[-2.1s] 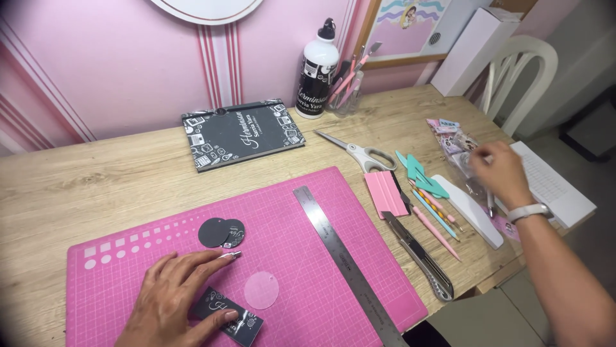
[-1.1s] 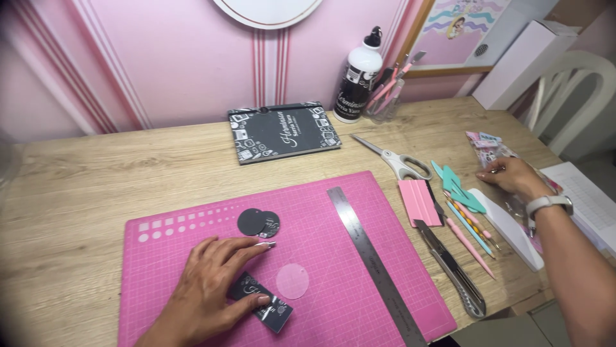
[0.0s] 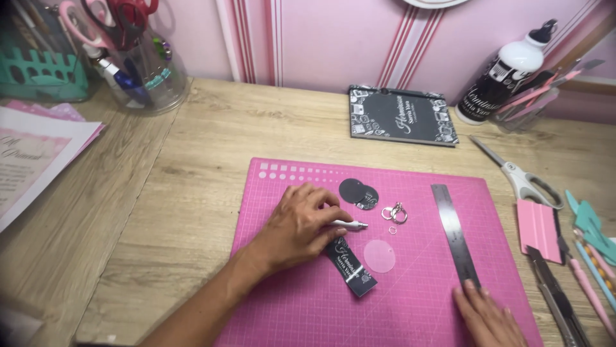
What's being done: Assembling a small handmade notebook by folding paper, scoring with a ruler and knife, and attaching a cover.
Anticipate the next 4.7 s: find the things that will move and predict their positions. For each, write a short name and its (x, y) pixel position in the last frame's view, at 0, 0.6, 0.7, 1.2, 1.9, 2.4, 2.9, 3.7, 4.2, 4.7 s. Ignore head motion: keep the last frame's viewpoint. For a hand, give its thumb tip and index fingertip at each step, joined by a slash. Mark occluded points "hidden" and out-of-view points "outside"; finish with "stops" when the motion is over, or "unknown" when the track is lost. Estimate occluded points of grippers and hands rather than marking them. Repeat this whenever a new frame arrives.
steel ruler: (464, 265) (478, 256) stops
white pen barrel with clip: (345, 224) (362, 220) (369, 218) (372, 209) (372, 215) (371, 212) (369, 215) (368, 214) (369, 216) (389, 212)
white pen refill with metal tip: hidden hidden hidden (344, 196) (340, 208) (341, 205) hidden hidden hidden (303, 195)
left hand: (347, 238)/(349, 221) (341, 217)/(341, 212) (353, 218)/(353, 209) (341, 217)/(337, 207) (339, 216)/(337, 208) (337, 214)/(337, 211) (328, 203)/(317, 215) (328, 215)/(329, 205) (326, 220)/(330, 207) (291, 197)/(295, 190)
right hand: (450, 339)/(458, 285) (410, 249)/(398, 223) (391, 227)/(381, 228) (398, 212)/(385, 233) (390, 220)/(376, 222) (392, 218)/(380, 205) (388, 224)/(381, 206) (383, 223)/(376, 207) (384, 223)/(378, 208) (398, 216)/(396, 209)

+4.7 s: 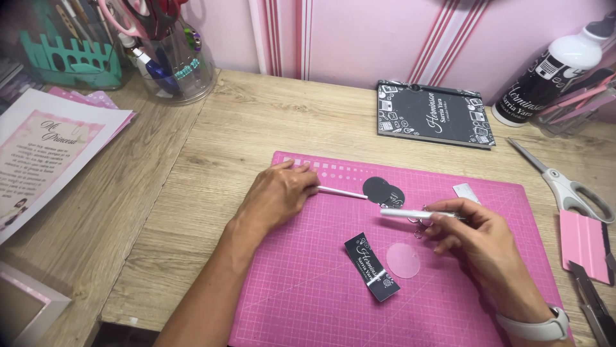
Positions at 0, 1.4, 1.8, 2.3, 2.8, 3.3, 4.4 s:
white pen barrel with clip: (420, 214) (438, 264) (389, 305) (394, 298) stops
white pen refill with metal tip: (335, 192) (342, 203) stops
clear plastic tube: hidden (355, 221) (360, 237) (360, 237) (360, 237) (367, 217) (369, 217)
black rectangular name sticker: (372, 267) (372, 267) (360, 244) (346, 301) (365, 318) (363, 332) outside
left hand: (316, 193)/(320, 186) (347, 226)/(351, 205) (342, 234)/(347, 211) (321, 298)/(328, 283) (322, 275)/(334, 252) (346, 219)/(346, 207) outside
right hand: (430, 219)/(428, 212) (464, 270)/(456, 259) (412, 312)/(412, 300) (418, 302)/(416, 281) (399, 329)/(401, 305) (398, 333)/(398, 311) outside

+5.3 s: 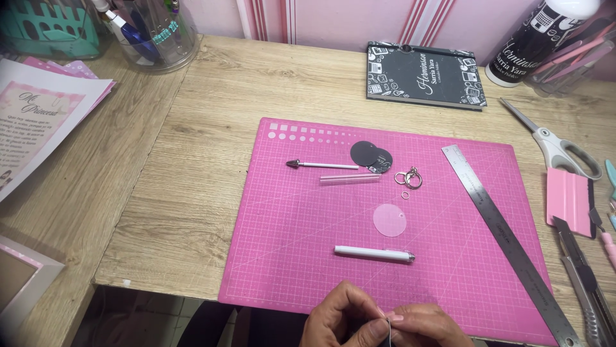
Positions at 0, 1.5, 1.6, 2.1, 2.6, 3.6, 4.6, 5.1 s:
white curled backing paper: hidden hidden hidden hidden (391, 339) (517, 278) stops
left hand: (390, 320)/(378, 320) (393, 338)/(385, 330) (393, 339)/(385, 333) (381, 333)/(372, 330) (388, 332)/(376, 329) (378, 335)/(370, 339) (336, 327)/(342, 325) (370, 313)/(378, 324)
right hand: (391, 337)/(391, 319) (389, 337)/(396, 345) (392, 331)/outside outside/(395, 325) (387, 330)/(391, 329) outside/(393, 342) unknown

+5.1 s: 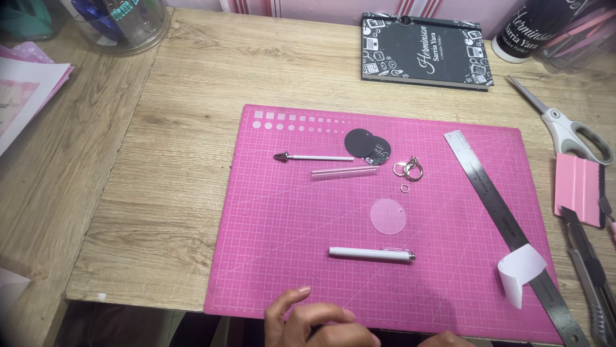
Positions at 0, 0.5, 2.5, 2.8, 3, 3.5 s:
left hand: (370, 327)/(379, 336) (325, 297)/(338, 287) (344, 306)/(345, 298) (353, 306)/(334, 323) (350, 300)/(333, 320) (349, 307)/(343, 295)

